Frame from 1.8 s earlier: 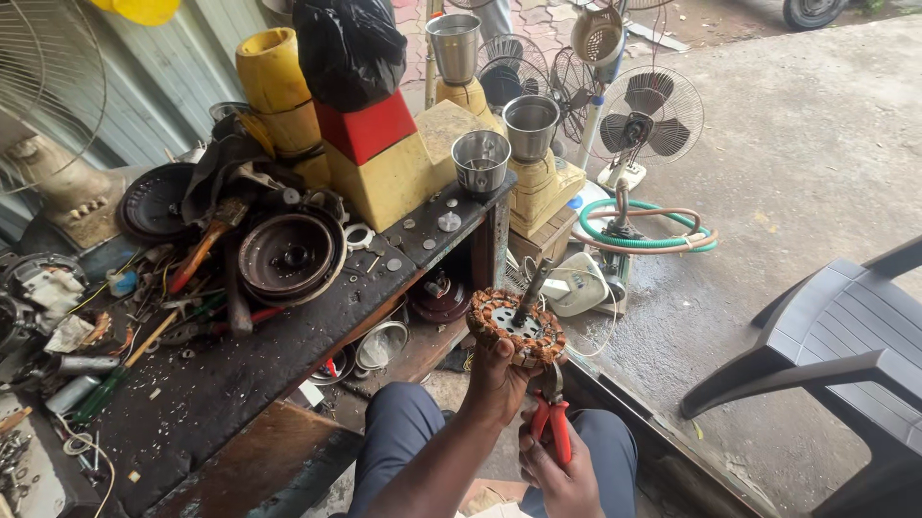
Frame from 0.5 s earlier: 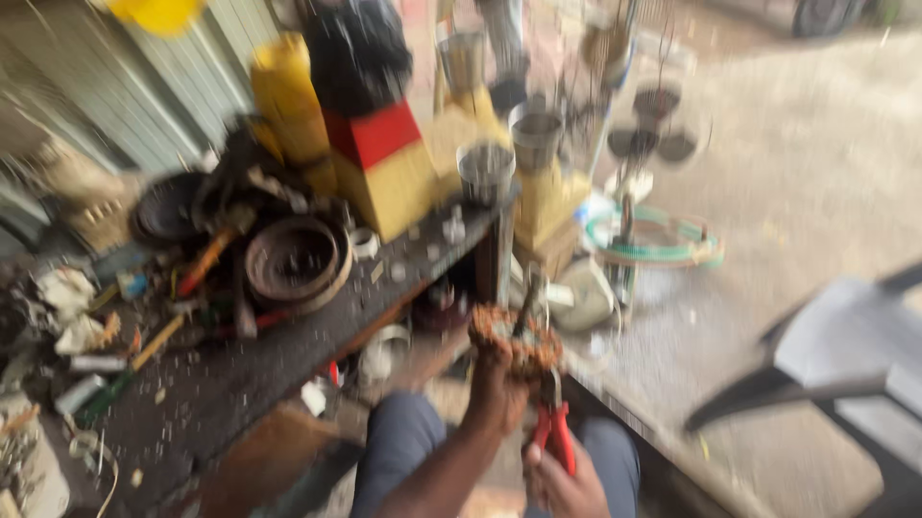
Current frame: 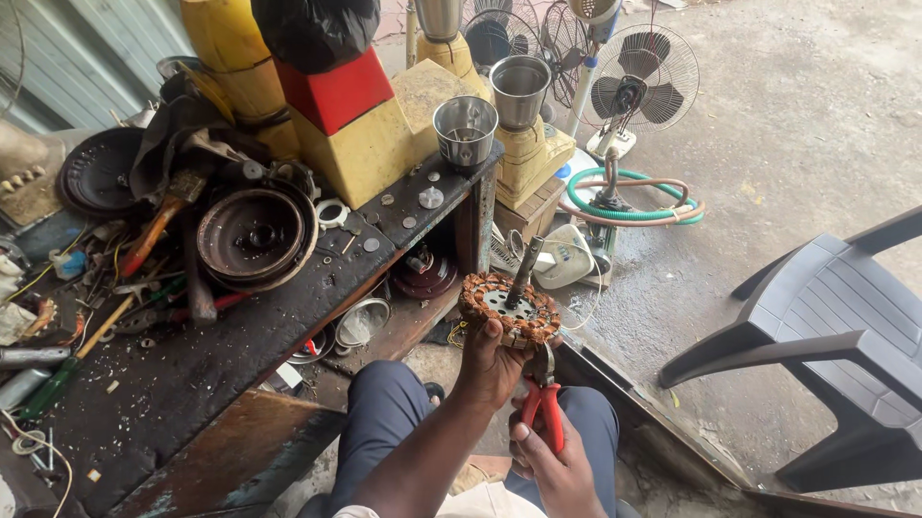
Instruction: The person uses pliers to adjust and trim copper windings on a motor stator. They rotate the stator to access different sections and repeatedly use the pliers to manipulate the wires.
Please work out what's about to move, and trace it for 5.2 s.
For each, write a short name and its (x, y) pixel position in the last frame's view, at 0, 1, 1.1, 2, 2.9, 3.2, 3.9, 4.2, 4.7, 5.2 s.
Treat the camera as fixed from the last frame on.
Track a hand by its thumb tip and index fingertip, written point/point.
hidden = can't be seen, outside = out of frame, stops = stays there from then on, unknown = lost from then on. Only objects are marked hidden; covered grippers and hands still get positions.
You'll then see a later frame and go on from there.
copper-wound motor stator with shaft: (510, 308) (508, 309) (506, 308) (504, 308) (502, 309) (503, 301) (495, 303) (500, 305) (501, 306) (485, 315)
left hand: (491, 324)/(513, 293) (491, 318)/(517, 296) (491, 319)/(516, 296) (487, 317)/(517, 299) (486, 319)/(515, 302) (487, 311)/(509, 289) (477, 315)/(507, 287) (481, 319)/(510, 291) (484, 319)/(511, 292) (466, 327)/(492, 301)

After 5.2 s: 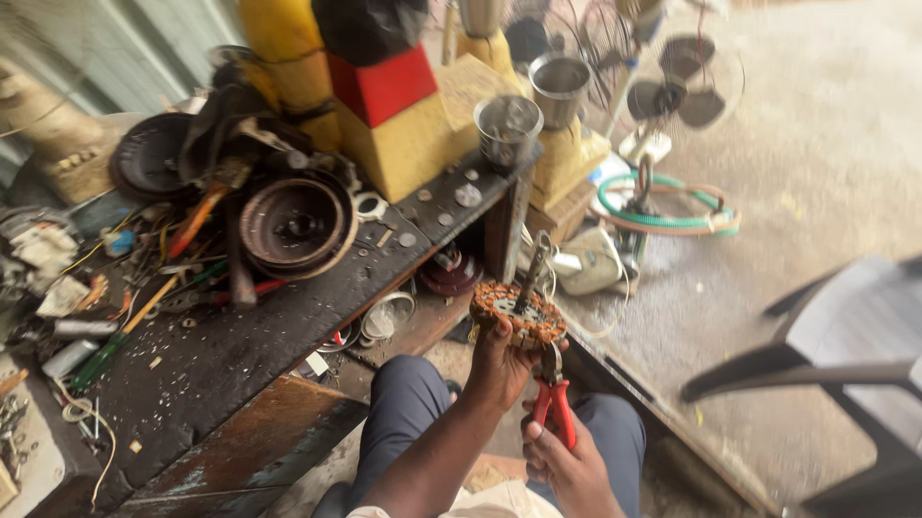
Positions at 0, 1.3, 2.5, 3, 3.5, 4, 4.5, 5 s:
copper-wound motor stator with shaft: (519, 314) (265, 372) (283, 353) (284, 360) (290, 351) (286, 351) (275, 373) (288, 367)
red-handled pliers: (553, 397) (405, 399) (371, 399) (368, 402) (395, 403) (396, 401) (360, 413) (357, 411)
left hand: (501, 323)/(526, 300) (255, 379)/(180, 351) (246, 329)/(263, 307) (250, 331)/(265, 312) (270, 347)/(275, 320) (264, 345)/(272, 337) (237, 340)/(263, 339) (252, 329)/(275, 335)
right hand: (535, 427)/(526, 403) (410, 402)/(402, 400) (367, 432)/(363, 413) (367, 422)/(367, 401) (385, 430)/(379, 417) (388, 422)/(387, 413) (354, 439)/(358, 432) (346, 447)/(349, 437)

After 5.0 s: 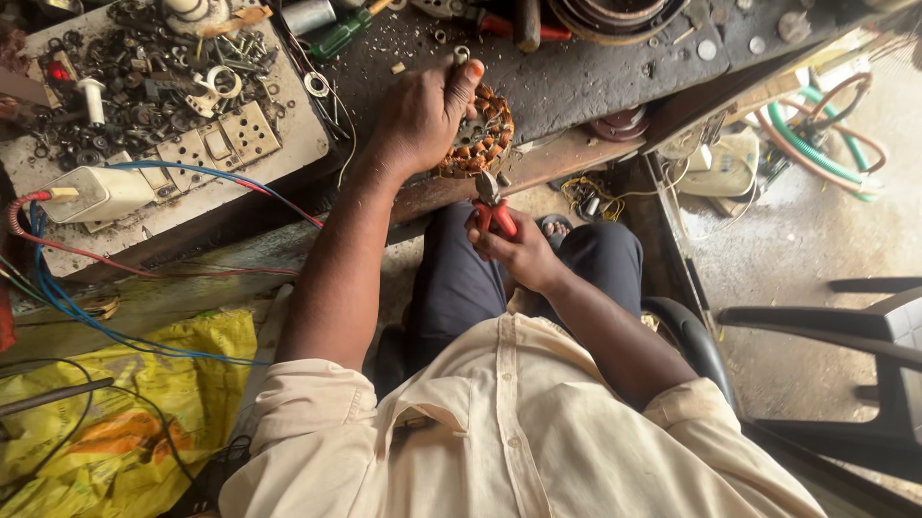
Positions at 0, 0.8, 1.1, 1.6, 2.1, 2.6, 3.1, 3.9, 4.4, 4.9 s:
copper-wound motor stator with shaft: (473, 129) (480, 132) (481, 129) (484, 129) (478, 123) (472, 116) stops
red-handled pliers: (494, 210) (490, 213) (489, 211) (449, 266) (503, 247) (496, 214) (499, 204) (506, 196) (503, 199) (494, 199)
left hand: (475, 64)/(466, 87) (490, 68)/(477, 93) (487, 67)/(474, 94) (480, 68)/(472, 101) (489, 85)/(468, 66) (498, 100)/(472, 83) (506, 102)/(479, 85) (510, 106)/(483, 91) (506, 107)/(479, 92) (499, 86)/(476, 67)
right hand: (473, 237)/(472, 229) (470, 231)/(468, 224) (470, 229)/(472, 220) (452, 290)/(442, 266) (505, 278)/(496, 262) (498, 246)/(491, 239) (503, 235)/(492, 233) (507, 212)/(506, 220) (498, 218)/(492, 226) (476, 237)/(476, 223)

